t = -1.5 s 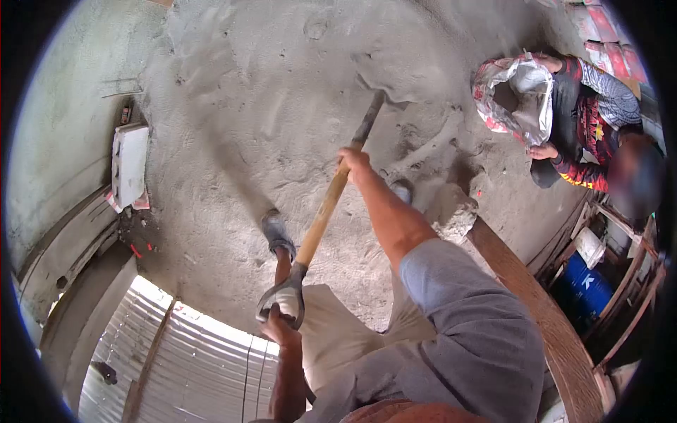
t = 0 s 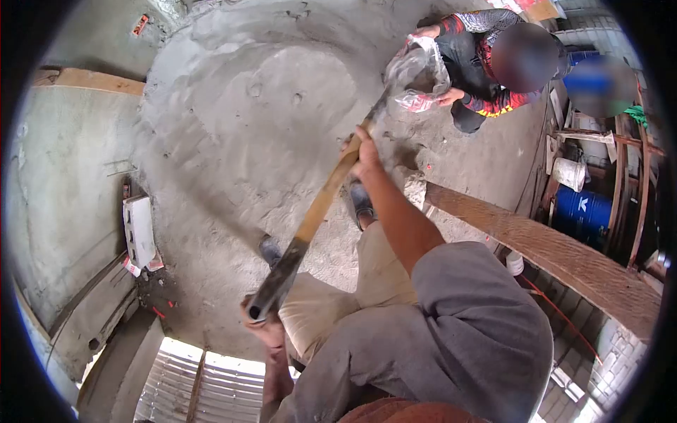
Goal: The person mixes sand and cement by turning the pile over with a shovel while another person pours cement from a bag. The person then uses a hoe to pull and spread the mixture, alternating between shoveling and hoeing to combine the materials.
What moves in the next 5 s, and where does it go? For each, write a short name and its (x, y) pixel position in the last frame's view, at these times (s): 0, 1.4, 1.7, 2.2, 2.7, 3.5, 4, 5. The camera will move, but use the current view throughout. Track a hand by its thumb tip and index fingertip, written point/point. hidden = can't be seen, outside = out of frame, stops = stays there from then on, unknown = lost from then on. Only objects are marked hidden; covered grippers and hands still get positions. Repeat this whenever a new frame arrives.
shovel with wooden shaft and black D-grip: (341, 174) (320, 224) (334, 211) (296, 210) (267, 273) (281, 190) (323, 182) (234, 254)
left hand: (270, 296)/(261, 296) (249, 316)/(250, 317) (271, 274)/(269, 272) (263, 312)/(261, 313) (241, 384)/(236, 384) (245, 300)/(246, 304) (249, 312)/(247, 314) (214, 365)/(213, 367)
right hand: (355, 126)/(353, 133) (314, 216)/(322, 218) (344, 190)/(346, 192) (298, 193)/(300, 194) (259, 274)/(264, 275) (276, 185)/(279, 186) (315, 168)/(318, 169) (233, 230)/(237, 233)

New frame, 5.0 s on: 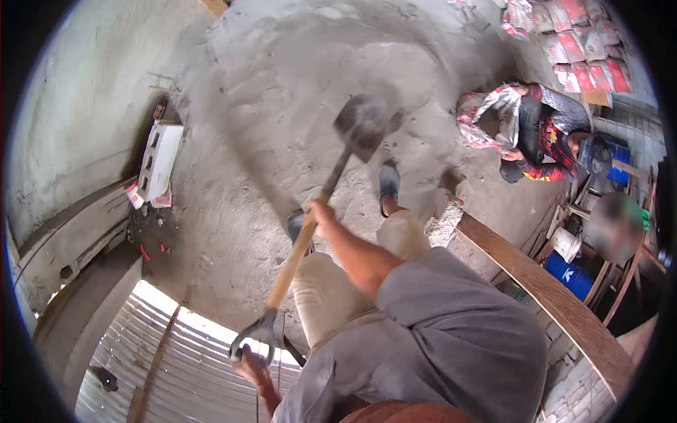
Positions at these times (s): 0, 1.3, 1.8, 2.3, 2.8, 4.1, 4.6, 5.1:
shovel with wooden shaft and black D-grip: (309, 226) (400, 169) (463, 136) (294, 210) (354, 127) (473, 137) (302, 202) (370, 139)
left hand: (247, 343)/(242, 344) (292, 276)/(291, 282) (412, 200)/(414, 185) (230, 332)/(228, 332) (296, 194)/(294, 198) (432, 195)/(439, 187) (231, 320)/(227, 319) (304, 193)/(301, 197)
right hand: (309, 199)/(310, 203) (398, 148)/(400, 151) (478, 107)/(473, 111) (287, 199)/(287, 200) (354, 110)/(356, 111) (481, 109)/(477, 114) (293, 193)/(294, 195) (370, 125)/(370, 127)

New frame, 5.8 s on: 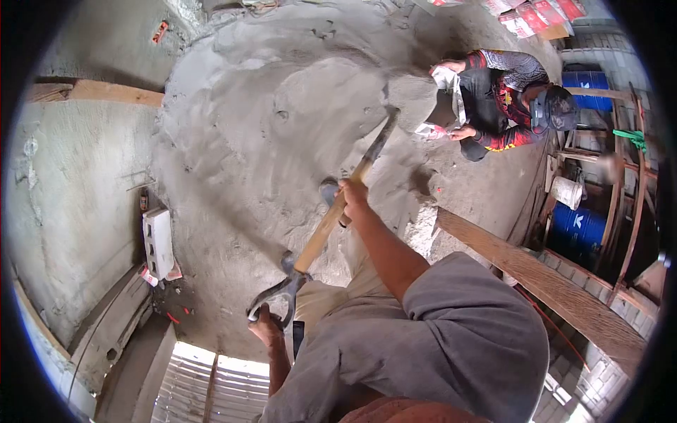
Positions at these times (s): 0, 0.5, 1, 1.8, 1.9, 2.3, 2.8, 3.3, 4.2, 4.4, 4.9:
shovel with wooden shaft and black D-grip: (346, 197) (337, 204) (232, 287) (263, 204) (272, 204) (320, 174) (305, 165) (227, 239) (307, 173) (340, 146) (362, 180)
left hand: (265, 302)/(263, 304) (270, 305)/(259, 302) (231, 383)/(236, 385) (229, 300)/(230, 303) (229, 306)/(230, 311) (226, 269)/(225, 272) (217, 249)/(207, 246) (193, 339)/(190, 339) (211, 278)/(207, 280) (216, 246)/(212, 247) (283, 340)/(290, 324)
right hand: (340, 177)/(343, 178) (372, 142)/(366, 152) (225, 279)/(227, 279) (259, 192)/(261, 192) (266, 192)/(268, 193) (324, 151)/(326, 155) (348, 124)/(340, 132) (223, 230)/(224, 232) (305, 157)/(305, 162) (347, 126)/(342, 134) (393, 124)/(392, 132)

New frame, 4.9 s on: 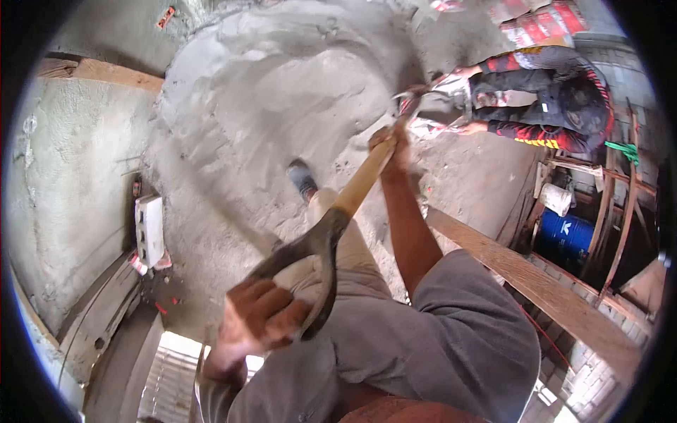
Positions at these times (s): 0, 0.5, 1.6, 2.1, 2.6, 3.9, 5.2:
shovel with wooden shaft and black D-grip: (370, 171) (274, 350) (382, 369) (378, 360) (345, 373) (416, 367) (403, 317)
left hand: (293, 321)/(305, 303) outside (381, 377)/(363, 374) (366, 375)/(348, 370) (335, 384)/(316, 372) (428, 365)/(416, 359) (394, 284)/(391, 285)
right hand: (397, 122)/(395, 130) (273, 269)/(273, 273) (586, 339)/(589, 343) (587, 330)/(587, 342) (586, 330)/(588, 338) (586, 334)/(586, 343) (427, 373)/(429, 366)

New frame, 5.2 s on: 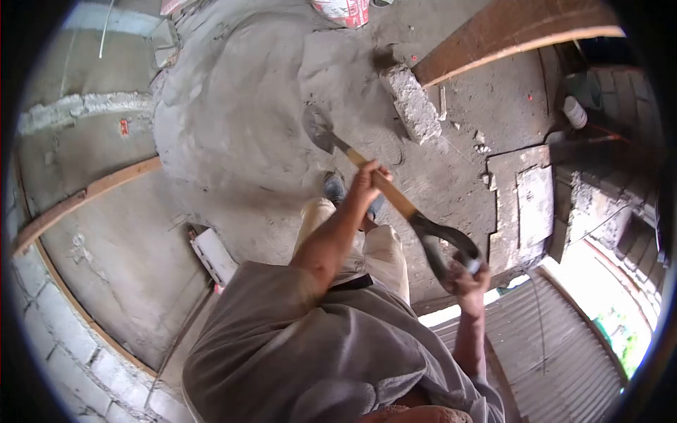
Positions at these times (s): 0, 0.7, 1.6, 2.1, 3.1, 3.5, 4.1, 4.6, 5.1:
shovel with wooden shaft and black D-grip: (385, 188) (358, 135) (393, 174) (341, 100) (331, 63) (389, 170) (333, 68) (339, 6) outside
left hand: (376, 158)/(376, 162) (360, 126)/(359, 130) (406, 182)/(397, 181) (334, 88)/(334, 90) (331, 58)/(331, 59) (407, 187)/(393, 183) (337, 64)/(337, 66) (347, 6)/(348, 9) outside
right hand: (453, 264)/(458, 249) (421, 200)/(421, 203) (436, 271)/(435, 276) (407, 154)/(415, 153) (398, 109)/(406, 103) (438, 282)/(437, 286) (406, 106)/(409, 107) (399, 44)/(414, 39) outside

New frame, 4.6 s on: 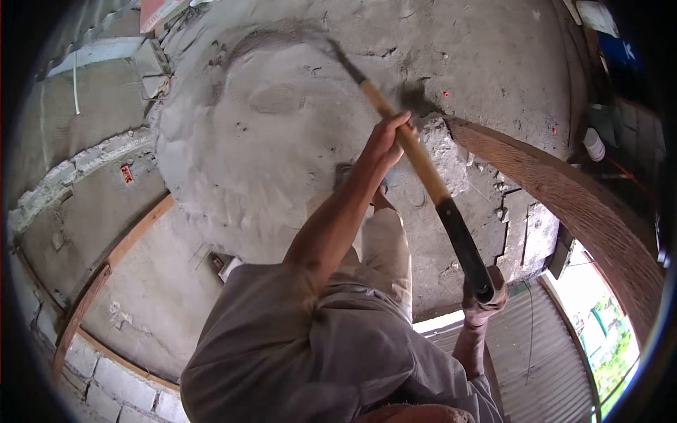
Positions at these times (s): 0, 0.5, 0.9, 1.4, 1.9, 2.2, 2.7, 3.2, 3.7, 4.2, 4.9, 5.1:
shovel with wooden shaft and black D-grip: (404, 137) (441, 26) outside hidden hidden outside outside outside outside outside outside outside
left hand: (406, 112)/(406, 115) (416, 16)/(419, 28) (267, 58)/(269, 68) (264, 25)/(262, 37) outside outside outside outside outside outside outside outside
right hand: (470, 274)/(485, 271) (555, 75)/(573, 64) unknown

